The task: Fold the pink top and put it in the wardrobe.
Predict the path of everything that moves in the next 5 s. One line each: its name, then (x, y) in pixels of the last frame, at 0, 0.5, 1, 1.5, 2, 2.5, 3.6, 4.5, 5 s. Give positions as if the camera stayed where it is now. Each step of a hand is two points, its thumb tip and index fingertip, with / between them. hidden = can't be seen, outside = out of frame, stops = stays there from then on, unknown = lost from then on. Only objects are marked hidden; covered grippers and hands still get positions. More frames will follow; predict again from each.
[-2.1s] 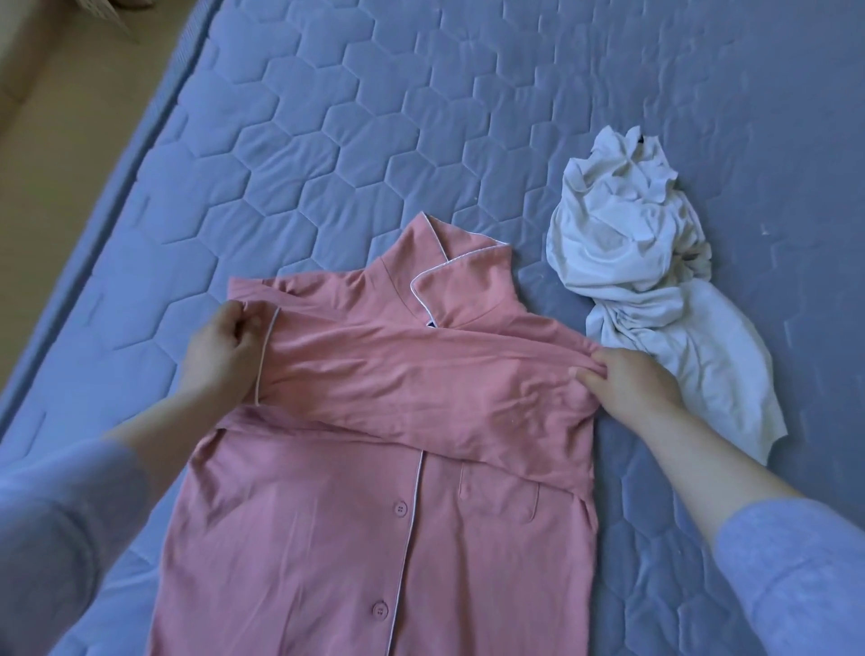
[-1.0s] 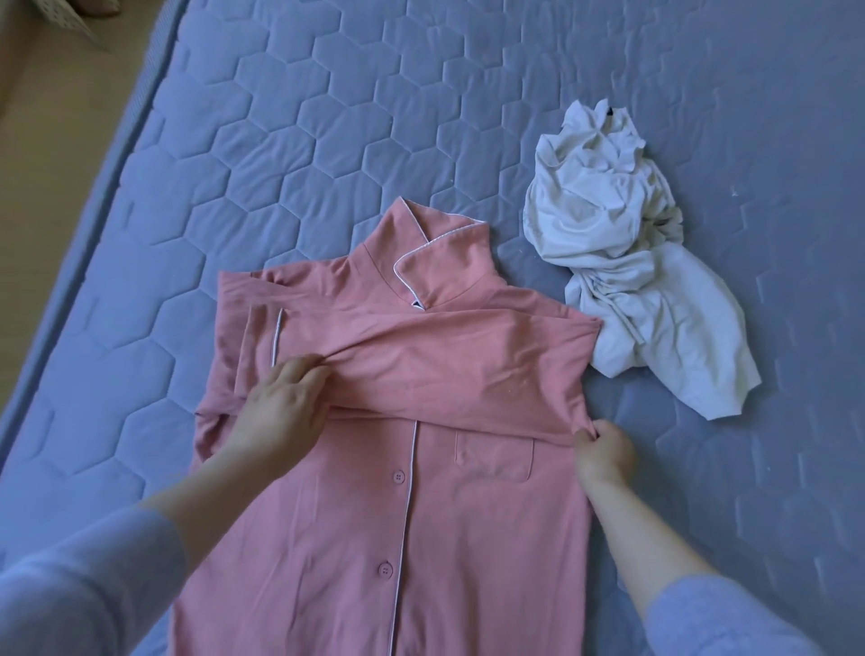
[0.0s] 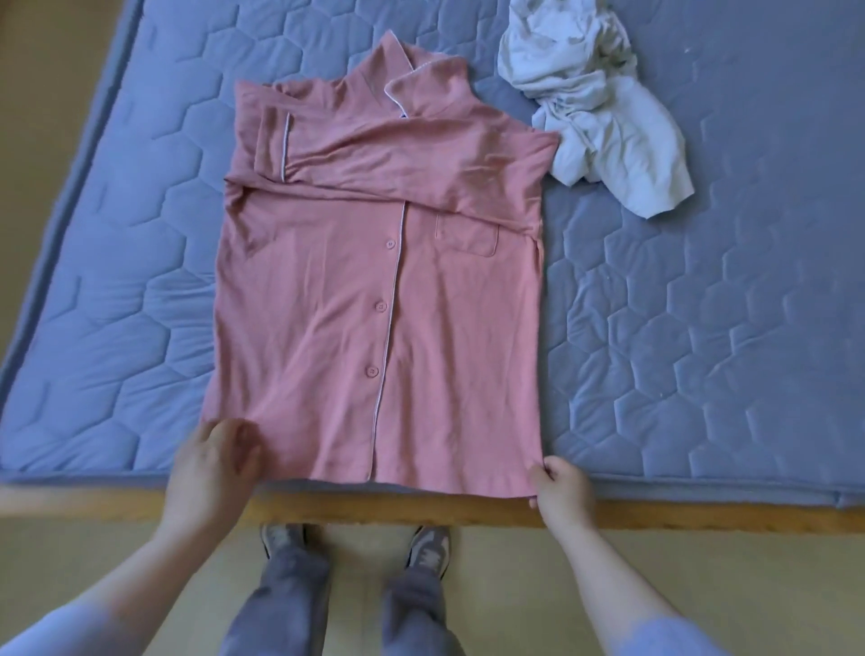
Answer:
pink pajama top: (385, 277) (394, 272) (396, 273) (395, 291) (395, 291) (395, 291) (392, 275) (389, 273) (382, 326)
left hand: (251, 451)/(244, 438) (206, 444)/(205, 460) (179, 446)/(168, 466) (263, 365)/(256, 373) (306, 205)/(309, 208) (336, 107)/(329, 99) (365, 135)/(340, 94) (336, 93)/(321, 79) (315, 156)/(294, 142)
right hand: (532, 467)/(537, 486) (533, 473)/(528, 492) (540, 476)/(557, 476) (549, 360)/(550, 358) (500, 208)/(496, 214) (489, 118)/(494, 120) (465, 133)/(491, 122) (496, 121)/(518, 107) (514, 206)/(532, 193)

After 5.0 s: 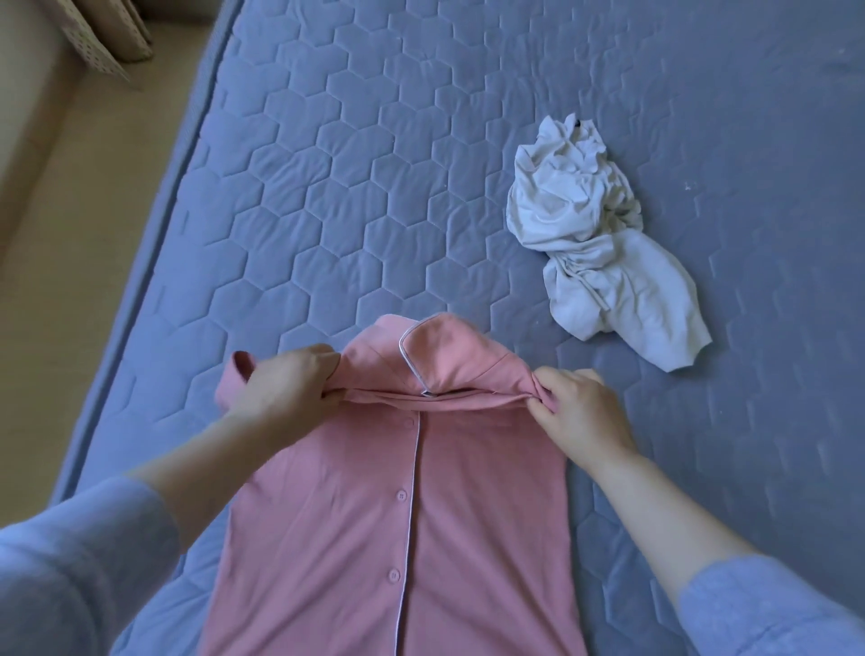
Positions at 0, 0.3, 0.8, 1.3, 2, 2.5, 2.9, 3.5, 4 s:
pink pajama top: (401, 487) (401, 535) (408, 515) (409, 510) (414, 512) (415, 513) (408, 524) (404, 536) (393, 541)
left hand: (338, 381)/(319, 387) (330, 500)/(320, 507) (369, 525)/(349, 495) (312, 588)/(333, 574) (266, 510)/(259, 516) (229, 512)/(239, 523) (259, 506)/(239, 498) (388, 466)/(391, 434) (428, 439)/(429, 404)
right hand: (535, 406)/(554, 405) (519, 514)/(517, 503) (464, 496)/(492, 465) (520, 614)/(492, 587) (522, 516)/(518, 508) (544, 520)/(548, 505) (545, 518)/(580, 511) (552, 504)/(560, 503) (561, 506)/(567, 515)

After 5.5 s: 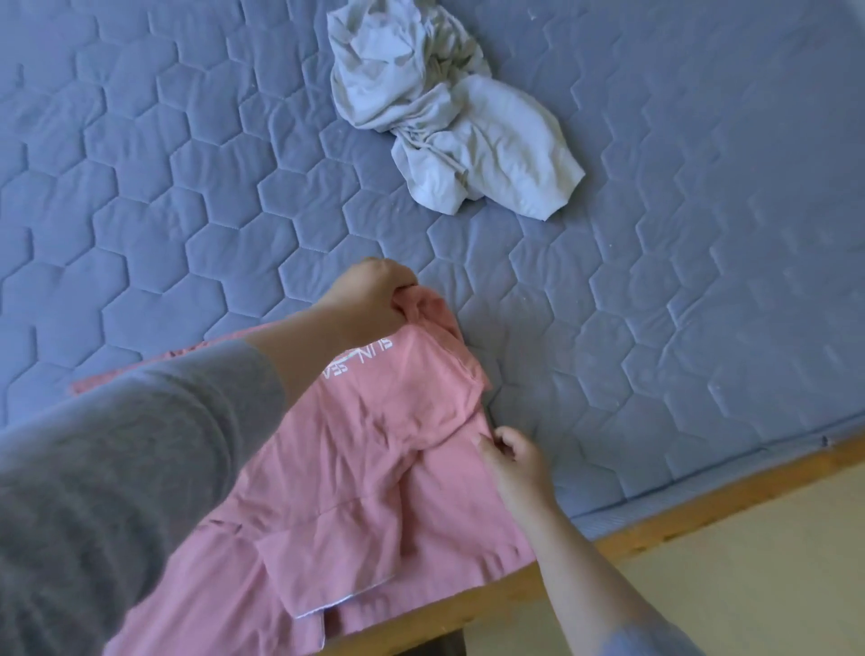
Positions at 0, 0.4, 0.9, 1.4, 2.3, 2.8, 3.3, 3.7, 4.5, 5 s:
pink pajama top: (345, 473) (269, 522) (151, 554) (187, 514) (182, 512) (204, 509) (201, 509) (212, 501) (213, 505) (176, 474)
left hand: (401, 298)/(395, 307) (258, 321)/(261, 323) (60, 386)/(98, 369) (107, 382)/(98, 388) (89, 473)/(80, 497) (88, 400)/(98, 390) (122, 481)/(126, 502) (141, 638)/(144, 644) (113, 398)/(105, 411) (78, 372)/(50, 365)
right hand: (476, 438)/(490, 457) (416, 483)/(422, 501) (147, 606)/(152, 614) (89, 577)/(94, 576) (150, 583)/(144, 577) (244, 420)/(281, 404) (244, 447)/(285, 438) (259, 542)/(307, 520) (218, 387)/(281, 352) (235, 363)/(248, 328)

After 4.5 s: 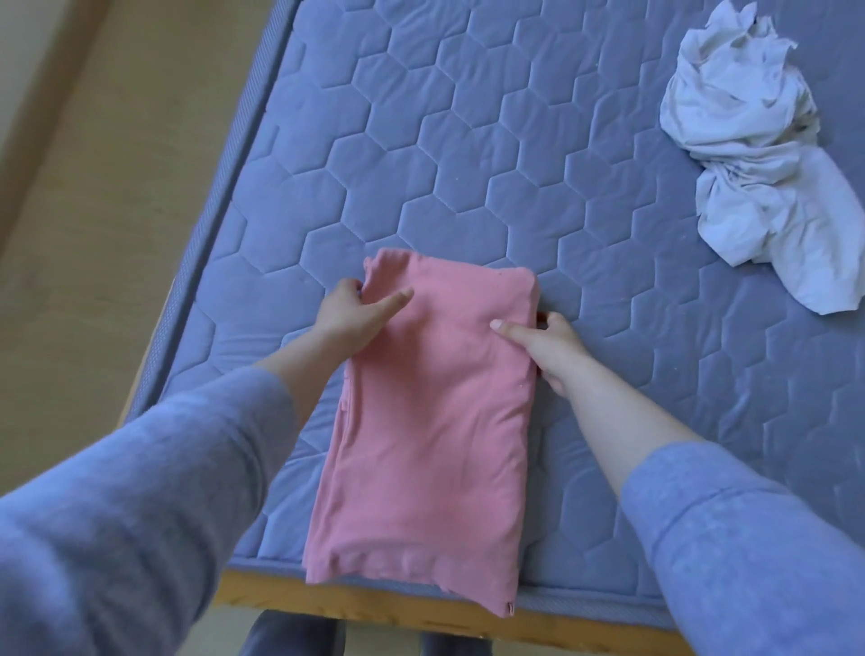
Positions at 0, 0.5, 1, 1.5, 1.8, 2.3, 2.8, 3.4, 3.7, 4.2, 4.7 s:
pink pajama top: (430, 422) (446, 382) (455, 405) (449, 487) (444, 498) (451, 494) (441, 484) (445, 476) (452, 480) (457, 484) (459, 487)
left hand: (409, 288)/(369, 292) (414, 253)/(396, 235) (390, 296)/(389, 267) (398, 447)/(373, 431) (383, 471)/(365, 497) (352, 526)/(377, 523) (384, 406)/(354, 449) (357, 370)/(360, 394) (396, 393)/(375, 435) (403, 462)/(377, 488) (426, 459)/(400, 468)
right hand: (488, 322)/(526, 316) (535, 311)/(556, 285) (579, 349)/(590, 317) (548, 483)/(544, 435) (507, 456)/(523, 481) (530, 567)/(525, 524) (528, 512)/(534, 497) (540, 447)/(555, 448) (561, 437)/(574, 428) (526, 469)/(569, 449) (513, 487)/(522, 476)

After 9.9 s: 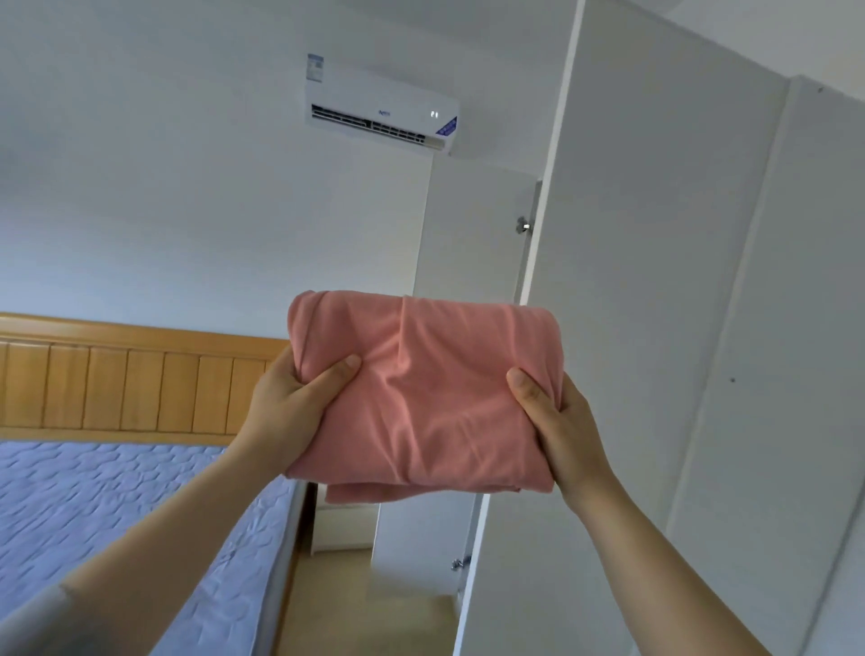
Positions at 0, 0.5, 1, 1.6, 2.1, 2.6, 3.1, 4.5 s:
pink pajama top: (424, 395) (377, 341) (370, 316) (429, 303) (512, 303) (589, 303) (642, 330) (749, 346)
left hand: (354, 357)/(341, 356) (331, 315)/(319, 317) (339, 295)/(329, 293) (407, 289)/(405, 289) (495, 289)/(495, 287) (575, 288)/(582, 285) (618, 312)/(631, 297) (728, 350)/(749, 343)
right hand: (512, 373)/(512, 357) (435, 315)/(435, 314) (423, 297)/(415, 308) (462, 284)/(464, 292) (540, 285)/(547, 290) (613, 284)/(617, 293) (662, 312)/(703, 320) (749, 361)/(772, 347)

